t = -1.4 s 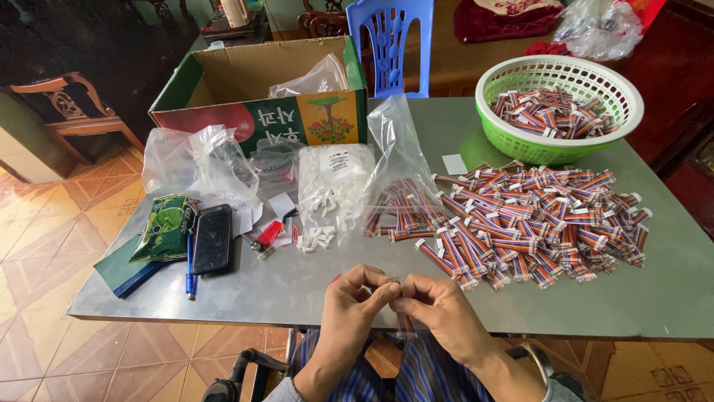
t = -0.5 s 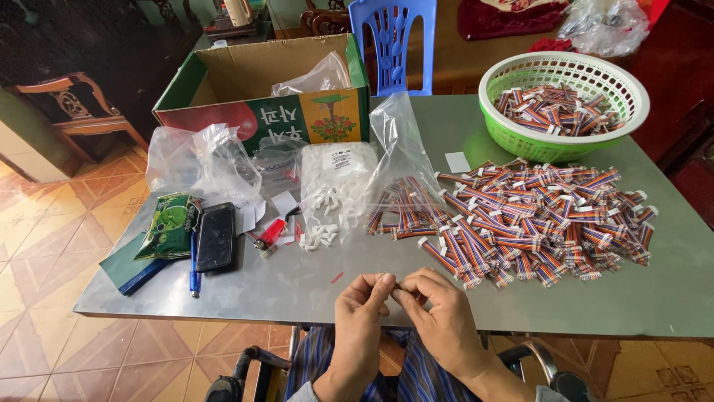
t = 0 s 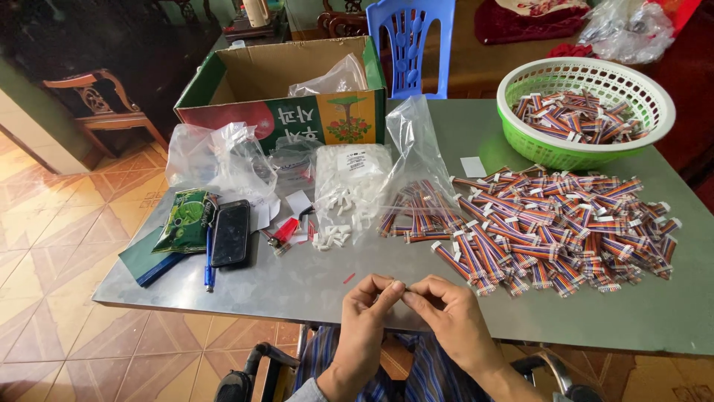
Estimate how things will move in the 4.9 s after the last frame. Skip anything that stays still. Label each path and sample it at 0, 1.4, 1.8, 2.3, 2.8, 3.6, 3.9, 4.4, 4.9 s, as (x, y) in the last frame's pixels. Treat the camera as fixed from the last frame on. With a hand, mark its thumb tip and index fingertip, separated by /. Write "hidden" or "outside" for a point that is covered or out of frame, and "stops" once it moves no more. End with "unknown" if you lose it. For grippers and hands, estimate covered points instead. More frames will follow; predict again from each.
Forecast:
striped ribbon cable: (406, 291) (427, 281) (425, 282) (427, 282) (424, 289) stops
small white plastic connector: hidden hidden (356, 268) (401, 280) (406, 281) (408, 287) stops
left hand: (401, 285)/(397, 297) (327, 258)/(325, 260) (368, 267)/(369, 272) (398, 276)/(402, 276) (400, 278)/(410, 268) (402, 283)/(413, 276) (405, 286)/(413, 279) stops
right hand: (403, 294)/(405, 305) (427, 282)/(434, 300) (426, 283)/(431, 299) (426, 284)/(427, 298) (419, 289)/(418, 297) (418, 290)/(423, 308) stops

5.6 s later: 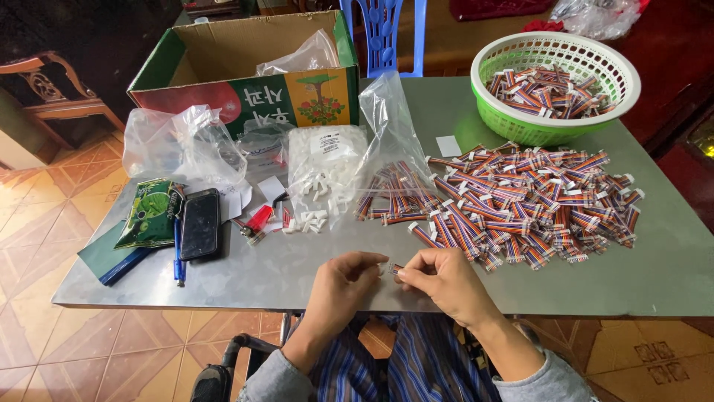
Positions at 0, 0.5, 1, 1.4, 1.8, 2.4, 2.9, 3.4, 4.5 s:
striped ribbon cable: (400, 270) (397, 259) (400, 263) (395, 270) (395, 266) (409, 257) (403, 264) stops
left hand: (375, 269)/(388, 264) (390, 261)/(385, 264) (391, 262)/(391, 259) (385, 266)/(381, 277) (389, 261)/(385, 272) (376, 257)/(375, 258) (376, 255)/(383, 249) (383, 256)/(389, 251) (384, 256)/(390, 253)
right hand: (400, 272)/(403, 286) (396, 263)/(396, 275) (392, 267)/(395, 282) (388, 275)/(397, 288) (392, 268)/(393, 281) (408, 258)/(408, 271) (401, 266)/(400, 275) stops

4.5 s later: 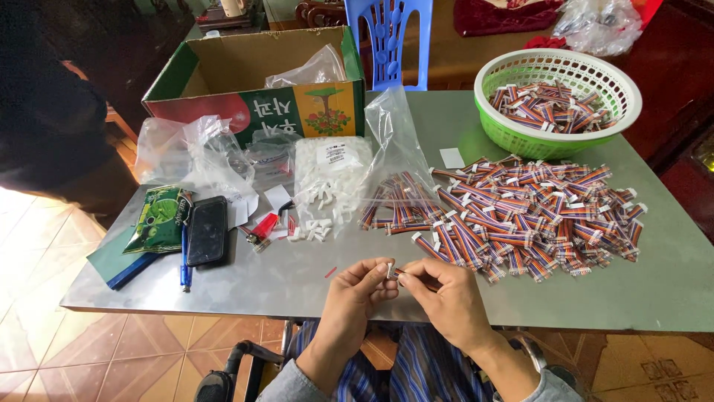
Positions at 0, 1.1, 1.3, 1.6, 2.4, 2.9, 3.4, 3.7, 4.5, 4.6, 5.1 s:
striped ribbon cable: (405, 275) (404, 275) (404, 274) (404, 275) (403, 278) (401, 281) (404, 282) (403, 280) (395, 284) (394, 283) (388, 281)
left hand: (385, 266)/(392, 263) (384, 265)/(388, 262) (385, 266)/(389, 263) (385, 267)/(390, 263) (387, 281)/(393, 273) (388, 279)/(395, 275) (388, 280)/(395, 276) (388, 277)/(394, 277) (385, 269)/(388, 286) (385, 269)/(387, 286) (378, 267)/(378, 286)
right hand: (402, 277)/(401, 284) (401, 277)/(399, 284) (401, 277)/(401, 286) (401, 277)/(401, 287) (404, 280)/(407, 293) (398, 281)/(398, 291) (397, 285)/(401, 298) (395, 283)/(399, 297) (395, 278)/(396, 290) (393, 279)/(394, 290) (387, 277)/(388, 289)

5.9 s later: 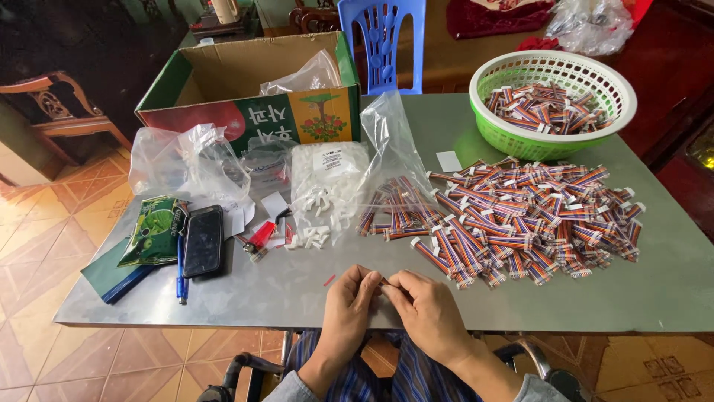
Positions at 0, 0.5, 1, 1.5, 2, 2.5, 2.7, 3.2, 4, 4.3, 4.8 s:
striped ribbon cable: (384, 286) (424, 266) (423, 267) (407, 281) (404, 285) (442, 265) stops
small white plastic connector: (402, 266) (414, 257) (413, 259) (397, 275) (397, 280) (420, 256) (430, 246) stops
striped ribbon cable: hidden hidden (373, 230) (384, 263) (389, 268) (398, 272) (401, 275) (400, 283) (397, 318) (401, 314) (390, 285)
left hand: (376, 273)/(375, 292) (377, 239)/(363, 225) (369, 238)/(371, 244) (390, 270)/(394, 281) (393, 280)/(395, 290) (397, 291)/(380, 284) (400, 293)/(378, 283) (398, 309)/(380, 290) (397, 297)/(391, 300) (399, 301)/(392, 305) (385, 284)/(389, 285)
right hand: (383, 286)/(402, 303) (417, 263)/(419, 281) (416, 268)/(421, 283) (400, 284)/(400, 295) (397, 292)/(413, 307) (414, 261)/(416, 263) (392, 289)/(392, 294) (391, 289)/(398, 297) (386, 302)/(397, 315) (390, 308)/(414, 318) (387, 289)/(389, 300)

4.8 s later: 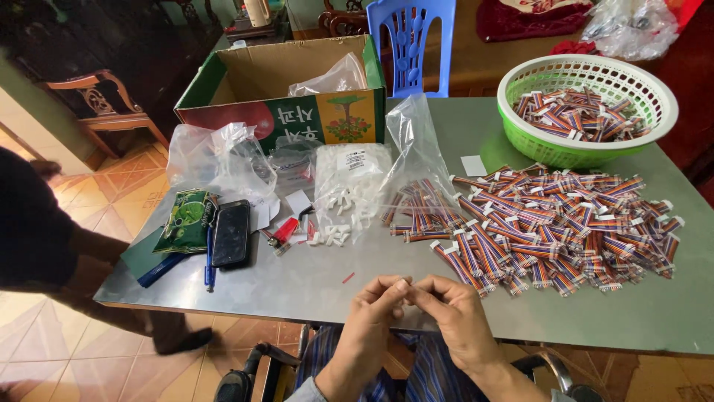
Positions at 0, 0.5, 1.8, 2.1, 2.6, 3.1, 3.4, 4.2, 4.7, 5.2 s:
striped ribbon cable: (408, 286) (418, 283) (421, 287) stops
small white plastic connector: hidden (309, 238) (402, 278) (405, 281) (407, 287) stops
left hand: (403, 284)/(407, 286) (314, 237)/(316, 239) (397, 277)/(403, 271) (402, 280)/(407, 273) (403, 286)/(411, 279) (403, 291)/(409, 284) stops
right hand: (405, 289)/(407, 301) (417, 286)/(420, 299) (419, 290)/(415, 296) (418, 290)/(415, 299) (417, 293)/(423, 310) (416, 296)/(418, 309) (418, 297)/(424, 309) (417, 292)/(421, 304) stops

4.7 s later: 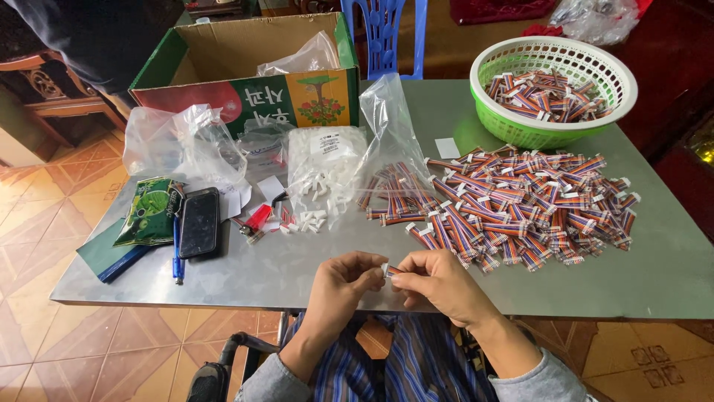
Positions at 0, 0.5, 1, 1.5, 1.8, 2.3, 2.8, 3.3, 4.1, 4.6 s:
striped ribbon cable: (397, 271) (398, 272) (395, 274) (388, 274) (387, 273) (384, 275) (385, 269) (412, 259) (418, 254) hidden
small white plastic connector: (385, 269) (385, 269) (384, 273) (383, 267) (385, 267) (384, 266) (384, 264) (403, 252) (408, 246) hidden
striped ribbon cable: hidden hidden hidden hidden hidden hidden hidden hidden (368, 230) (399, 251)
left hand: (382, 270)/(387, 265) (382, 270)/(388, 267) (381, 273)/(387, 270) (377, 263)/(381, 278) (381, 267)/(382, 281) (379, 262)/(378, 277) (378, 262)/(380, 275) (387, 244)/(392, 244) (355, 244)/(361, 229) (394, 271)/(382, 245)
right hand: (391, 278)/(396, 287) (391, 277)/(394, 287) (385, 279)/(390, 288) (384, 274)/(386, 283) (388, 271)/(392, 286) (383, 275)/(392, 289) (384, 274)/(387, 284) (404, 259)/(405, 275) (411, 253)/(414, 267) (390, 269)/(386, 270)

